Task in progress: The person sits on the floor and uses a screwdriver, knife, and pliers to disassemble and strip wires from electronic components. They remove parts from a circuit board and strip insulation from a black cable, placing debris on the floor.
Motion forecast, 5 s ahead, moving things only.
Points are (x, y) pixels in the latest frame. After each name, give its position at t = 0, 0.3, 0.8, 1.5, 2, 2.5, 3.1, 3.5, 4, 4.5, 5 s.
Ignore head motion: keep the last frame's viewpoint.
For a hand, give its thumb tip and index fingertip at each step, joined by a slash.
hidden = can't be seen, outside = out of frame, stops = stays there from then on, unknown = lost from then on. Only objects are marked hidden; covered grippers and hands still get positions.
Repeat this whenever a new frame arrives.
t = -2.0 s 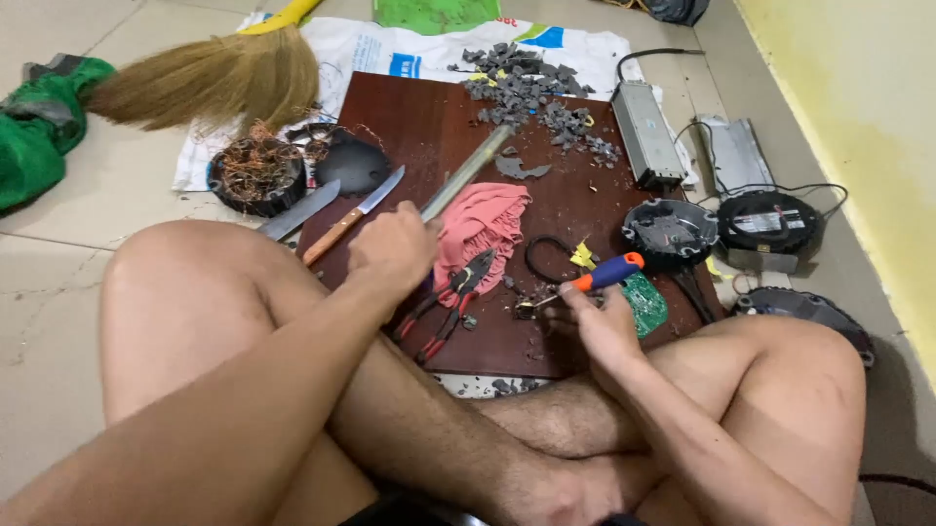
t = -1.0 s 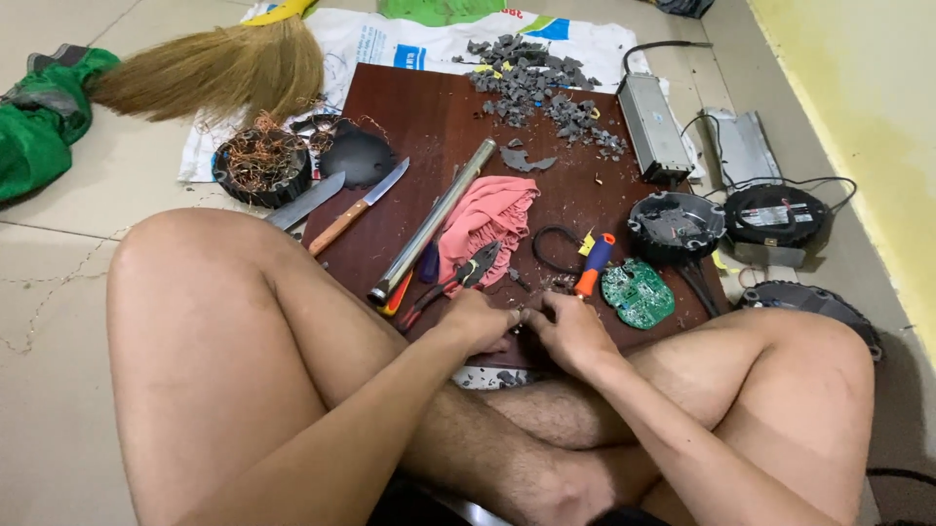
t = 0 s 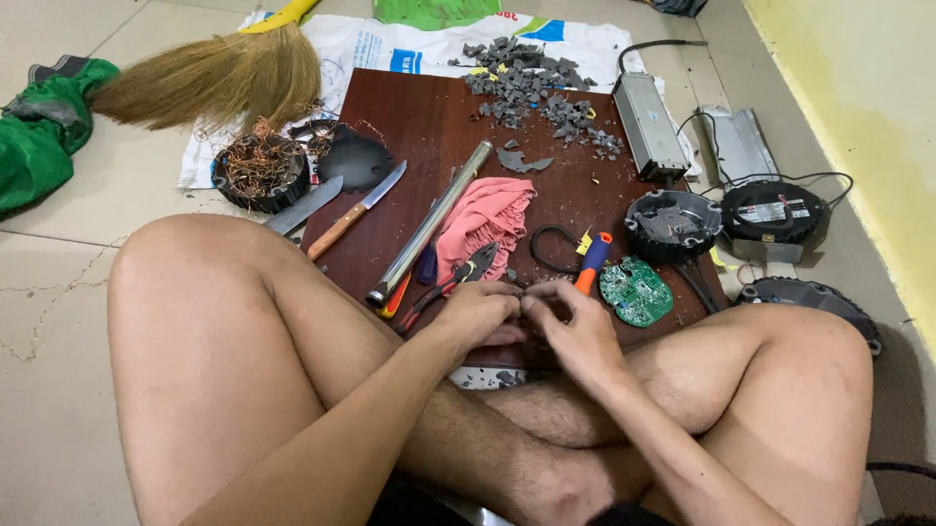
blue and orange screwdriver: (589, 270) (589, 270) (589, 270) (589, 270) (589, 270) (589, 270) (589, 270) (588, 269) (560, 265) (556, 263) (540, 268)
small black and yellow transformer: (522, 310) (524, 307) (520, 305) (523, 302) (518, 305) (524, 311) (524, 308) (503, 301) stops
left hand: (515, 304)/(523, 294) (520, 309)/(522, 299) (523, 312)/(525, 298) (518, 305)/(521, 307) (506, 302)/(516, 292) (518, 309)/(519, 299) (518, 311)/(519, 297) (501, 312)/(504, 293) stops
right hand: (530, 301)/(534, 293) (533, 306)/(536, 306) (533, 302)/(536, 298) (531, 311)/(534, 299) (532, 313)/(529, 304) (542, 307)/(531, 299) (541, 303)/(530, 300) (591, 260)/(616, 278) (542, 275)/(542, 281) (535, 277)/(550, 272) (524, 289)/(540, 279)

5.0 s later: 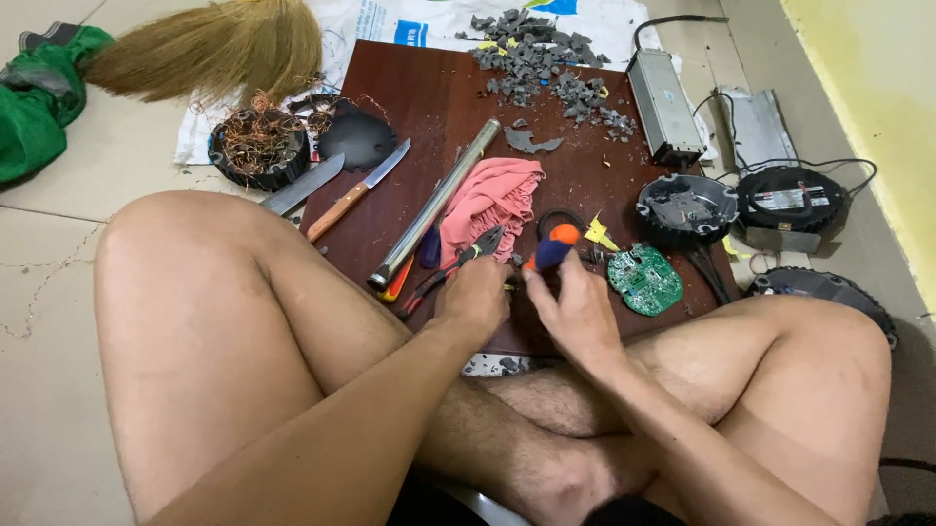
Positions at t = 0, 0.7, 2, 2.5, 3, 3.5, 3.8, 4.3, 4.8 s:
steel tube with yellow band: (436, 203) (438, 200) (573, 170) (545, 246) (453, 174) (398, 184) stops
blue and orange screwdriver: (548, 254) (545, 252) hidden hidden (614, 256) (606, 273) (627, 313) stops
left hand: (500, 296)/(513, 281) (423, 223)/(412, 218) (550, 251)/(495, 286) (531, 293)/(482, 308) (460, 194)/(416, 204) (496, 267)/(492, 245) (492, 299)/(495, 288) (522, 299)/(520, 270) (517, 286)/(509, 270)
right hand: (531, 275)/(548, 265) (523, 277)/(535, 251) (531, 281)/(537, 255) (531, 300)/(538, 252) (584, 261)/(605, 264) (534, 288)/(550, 284) (527, 293)/(529, 292) (537, 284)/(528, 293) (539, 285)/(529, 283)

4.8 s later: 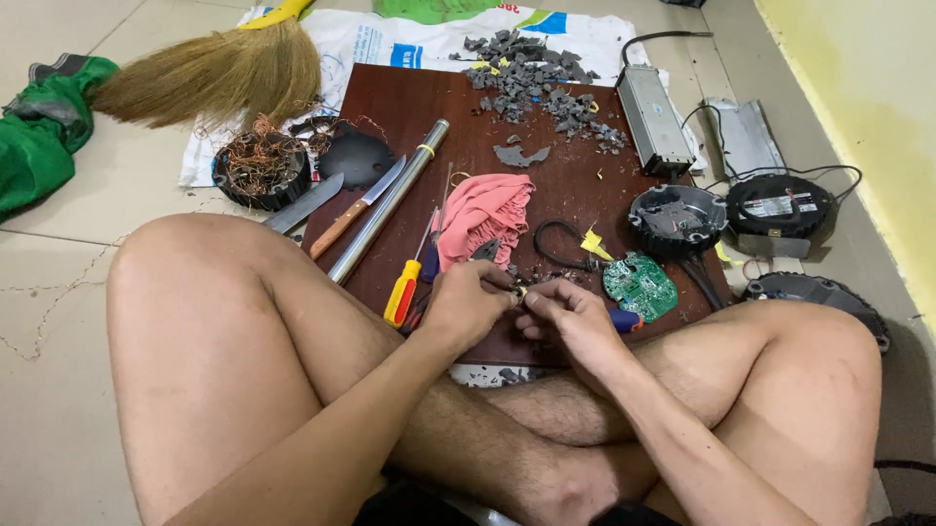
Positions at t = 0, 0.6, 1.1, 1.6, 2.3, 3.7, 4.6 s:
blue and orange screwdriver: (620, 320) (620, 320) (620, 320) (620, 320) (584, 292) (558, 260) (557, 270)
left hand: (513, 298)/(505, 282) (511, 304)/(512, 287) (514, 308)/(515, 286) (516, 307)/(515, 275) (515, 319)/(509, 285) (507, 313)/(515, 290) (501, 308)/(514, 291)
right hand: (534, 297)/(525, 295) (530, 309)/(526, 304) (531, 304)/(530, 283) (531, 307)/(531, 297) (580, 309)/(585, 284) (529, 278)/(549, 275) (529, 287)/(548, 288)

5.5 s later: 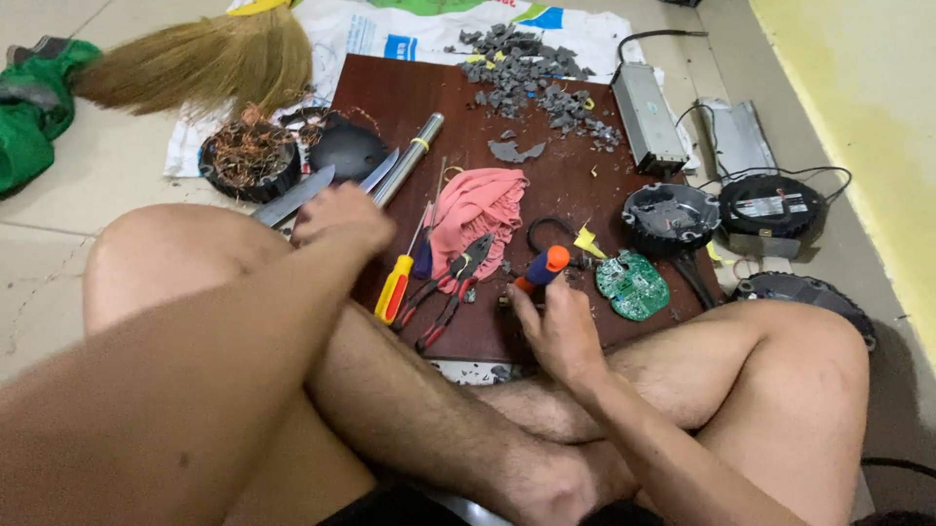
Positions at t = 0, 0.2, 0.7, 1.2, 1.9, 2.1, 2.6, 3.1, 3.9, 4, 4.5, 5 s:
steel tube with yellow band: (386, 190) (391, 203) (494, 210) (545, 270) (477, 236) (489, 235) (509, 195) (506, 173) (462, 224) (457, 234) (467, 222) (429, 187)
blue and orange screwdriver: (540, 270) (540, 270) (537, 274) (546, 271) (559, 266) (545, 259) (531, 245) (551, 262) (589, 277) stops
round black housing with grey residue: (670, 218) (670, 218) (670, 218) (670, 218) (670, 218) (670, 218) (670, 218) (670, 218) (670, 218) (670, 218) (678, 210) (720, 223)
left hand: (382, 227)/(349, 202) (385, 240)/(364, 221) (478, 262)/(444, 282) (523, 333)/(475, 322) (476, 264)/(443, 274) (480, 269)/(447, 278) (488, 258)/(447, 272) (495, 233)/(452, 259) (464, 235)/(457, 252) (463, 243)/(450, 258) (464, 258)/(438, 263) (435, 211)/(409, 212)
right hand: (514, 292)/(530, 285) (516, 290)/(532, 280) (513, 296)/(535, 285) (521, 320)/(518, 308) (528, 275)/(541, 274) (516, 272)/(533, 267) (511, 273)/(525, 254) (526, 281)/(541, 274) (495, 319)/(511, 295) (520, 276)/(532, 263) (603, 218)/(609, 198) (687, 171)/(714, 167)

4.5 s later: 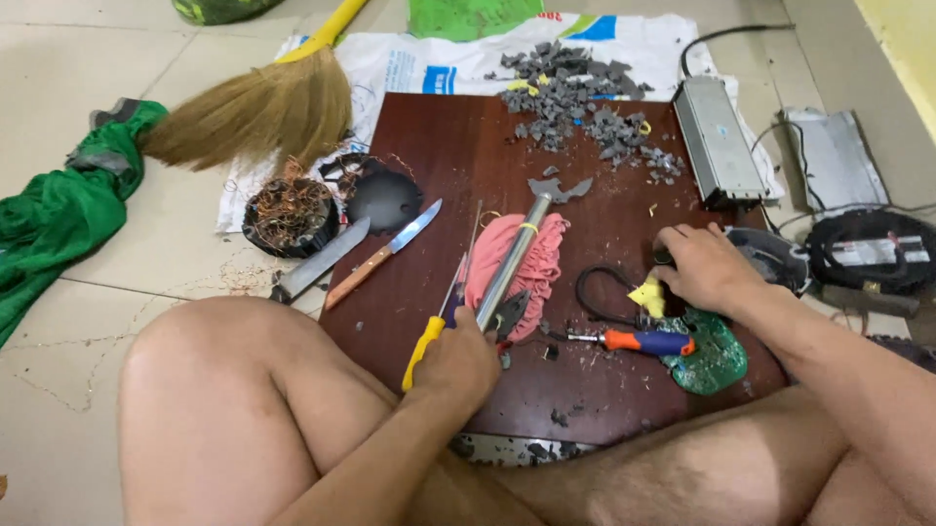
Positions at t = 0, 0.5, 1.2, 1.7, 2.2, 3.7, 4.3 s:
steel tube with yellow band: (496, 292) (458, 248) (464, 240) (480, 257) (622, 297) (642, 277) (695, 255)
long silver power supply box: (718, 142) (718, 142) (688, 168) (642, 207) stops
round black housing with grey residue: (749, 266) (805, 275) (823, 316) (823, 316) (823, 316) (825, 332) (815, 330)
left hand: (493, 332)/(466, 334) (464, 273)/(438, 272) (464, 274)/(437, 271) (485, 286)/(453, 290) (617, 335)/(575, 338) (646, 293)/(604, 292) (695, 274)/(648, 269)
right hand: (656, 269)/(663, 245) (761, 209)/(797, 203) (676, 239)/(718, 223) (663, 246)/(679, 224) (710, 290)/(745, 262) (725, 306)/(740, 282) (721, 306)/(732, 286)

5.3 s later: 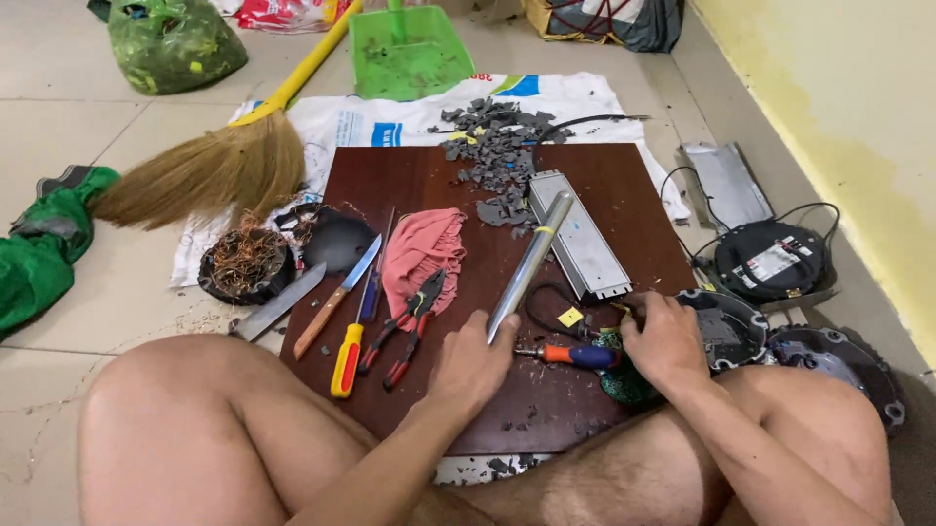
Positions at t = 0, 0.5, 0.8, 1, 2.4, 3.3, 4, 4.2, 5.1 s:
steel tube with yellow band: (513, 292) (470, 331) (464, 342) (433, 332) (430, 340) stops
blue and orange screwdriver: (572, 355) (572, 355) (572, 355) (568, 357) (507, 441) stops
round green circuit board with black cable: (626, 374) (626, 374) (626, 374) (626, 374) (590, 358) (538, 388) (581, 351) (576, 361) (585, 370)
left hand: (512, 319)/(490, 334) (478, 354)/(459, 366) (473, 360)/(453, 365) (441, 355)/(416, 347) (507, 372)/(500, 368) (516, 404)/(515, 376) (517, 393)/(504, 368) (432, 357)/(419, 327) (405, 347)/(395, 326)
right hand: (629, 321)/(634, 301) (603, 332)/(616, 303) (555, 392)/(548, 336) (580, 388)/(576, 356) (622, 336)/(621, 317) (584, 346)/(567, 345) (592, 334)/(555, 346) (580, 352)/(561, 353) (593, 357)/(570, 350)

